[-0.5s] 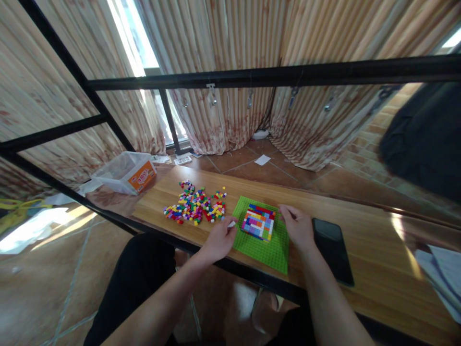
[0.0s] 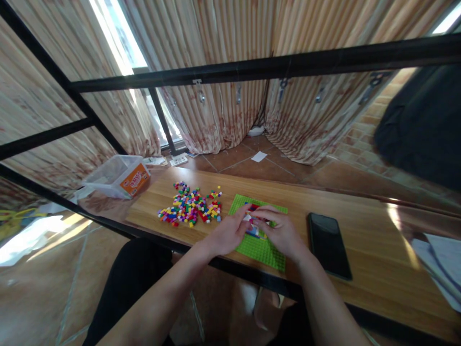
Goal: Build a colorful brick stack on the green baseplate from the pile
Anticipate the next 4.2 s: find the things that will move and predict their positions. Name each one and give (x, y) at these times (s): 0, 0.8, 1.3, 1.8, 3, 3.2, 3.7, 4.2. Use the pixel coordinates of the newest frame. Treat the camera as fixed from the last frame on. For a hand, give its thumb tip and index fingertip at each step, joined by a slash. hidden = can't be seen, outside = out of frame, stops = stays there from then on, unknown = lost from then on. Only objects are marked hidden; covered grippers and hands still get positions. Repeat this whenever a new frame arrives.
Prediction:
white brick: (247, 218) (270, 208) (264, 210) stops
left hand: (249, 222)/(254, 206) (247, 224)/(244, 211) (250, 226)/(244, 213) (262, 224)/(259, 206) (265, 225)/(260, 207) (251, 227)/(248, 207) (190, 206)/(192, 197) (199, 200)/(201, 198)
right hand: (255, 220)/(247, 216) (278, 210)/(274, 211) (269, 212)/(268, 213) (266, 210)/(266, 210) (267, 207)/(264, 208) (267, 208)/(265, 207) (261, 213)/(262, 210) (264, 210)/(264, 209)

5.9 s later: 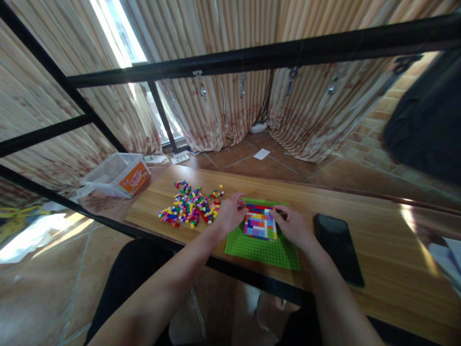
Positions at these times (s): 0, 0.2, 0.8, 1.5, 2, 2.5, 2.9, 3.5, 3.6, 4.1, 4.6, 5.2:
long red brick: hidden hidden hidden hidden hidden hidden hidden hidden hidden (221, 218) (264, 216) (270, 214)
left hand: (245, 210)/(247, 196) (245, 205)/(246, 196) (252, 204)/(255, 207) (251, 205)/(255, 208) (251, 205)/(255, 209) (235, 204)/(242, 205) (200, 235)/(204, 231) (199, 219)/(206, 217) (198, 217)/(205, 217) (218, 220)/(221, 220) (259, 216)/(262, 218) (265, 213)/(266, 215)

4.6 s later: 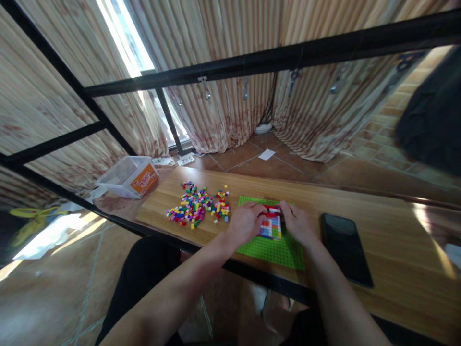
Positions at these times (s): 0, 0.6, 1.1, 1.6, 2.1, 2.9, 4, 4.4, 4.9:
left hand: (264, 215)/(267, 217) (270, 212)/(270, 214) (272, 212)/(271, 214) (270, 211)/(269, 216) (255, 210)/(261, 206) (227, 220)/(231, 218) (269, 206)/(268, 209) stops

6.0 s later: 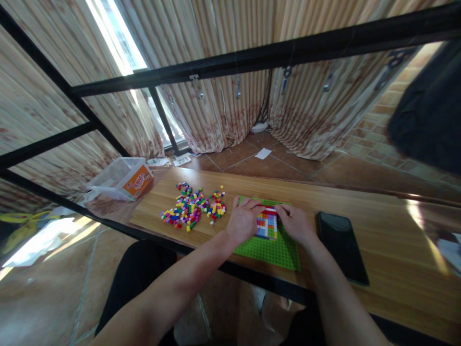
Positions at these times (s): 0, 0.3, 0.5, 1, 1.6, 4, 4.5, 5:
blue brick: hidden hidden hidden hidden hidden hidden (177, 219) (199, 216)
left hand: (257, 216)/(266, 212) (256, 217)/(265, 209) (235, 206)/(246, 195) (199, 227)/(206, 219) (212, 223)/(215, 220) (169, 225)/(166, 215) (181, 225)/(180, 215) (200, 225)/(203, 211)

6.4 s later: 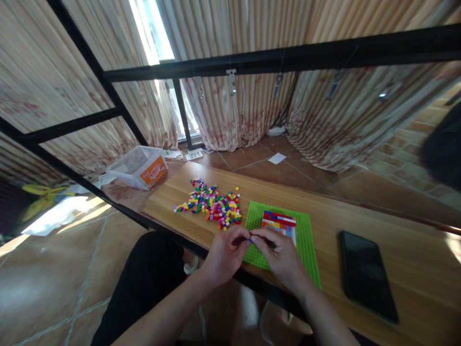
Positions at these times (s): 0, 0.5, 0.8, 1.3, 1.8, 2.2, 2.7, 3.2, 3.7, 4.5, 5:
blue brick: (249, 239) (233, 232) (221, 232) (224, 231) (232, 236) (275, 215) (273, 215) (273, 215) (273, 215) (278, 216) (277, 216)
left hand: (249, 243)/(251, 246) (231, 235)/(234, 233) (220, 235)/(222, 233) (223, 232)/(226, 232) (232, 234)/(233, 232) (230, 237)/(233, 231) (231, 238)/(234, 233) (231, 239)/(234, 234) (230, 239)/(234, 236) (272, 215)/(272, 217) (271, 214)/(272, 216)
right hand: (253, 239)/(247, 240) (250, 237)/(246, 236) (240, 230)/(241, 231) (233, 229)/(228, 224) (232, 237)/(228, 239) (281, 215)/(278, 216) (277, 215)/(275, 216) (277, 216)/(274, 217) (277, 214)/(275, 217) (285, 211)/(278, 212) (282, 213)/(278, 214)

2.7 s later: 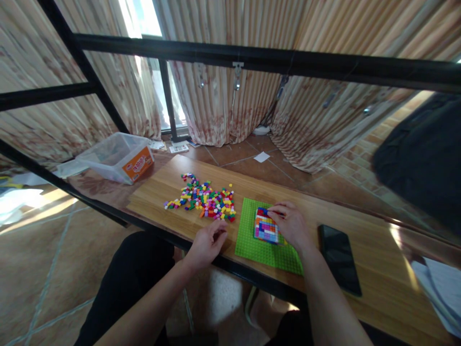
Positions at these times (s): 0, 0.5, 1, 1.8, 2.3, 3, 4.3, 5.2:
left hand: (227, 234)/(229, 229) (227, 234)/(229, 230) (227, 235)/(230, 231) (265, 211)/(264, 213) (264, 210)/(264, 212) (266, 210)/(268, 211) (265, 210)/(267, 212) (260, 209)/(264, 208)

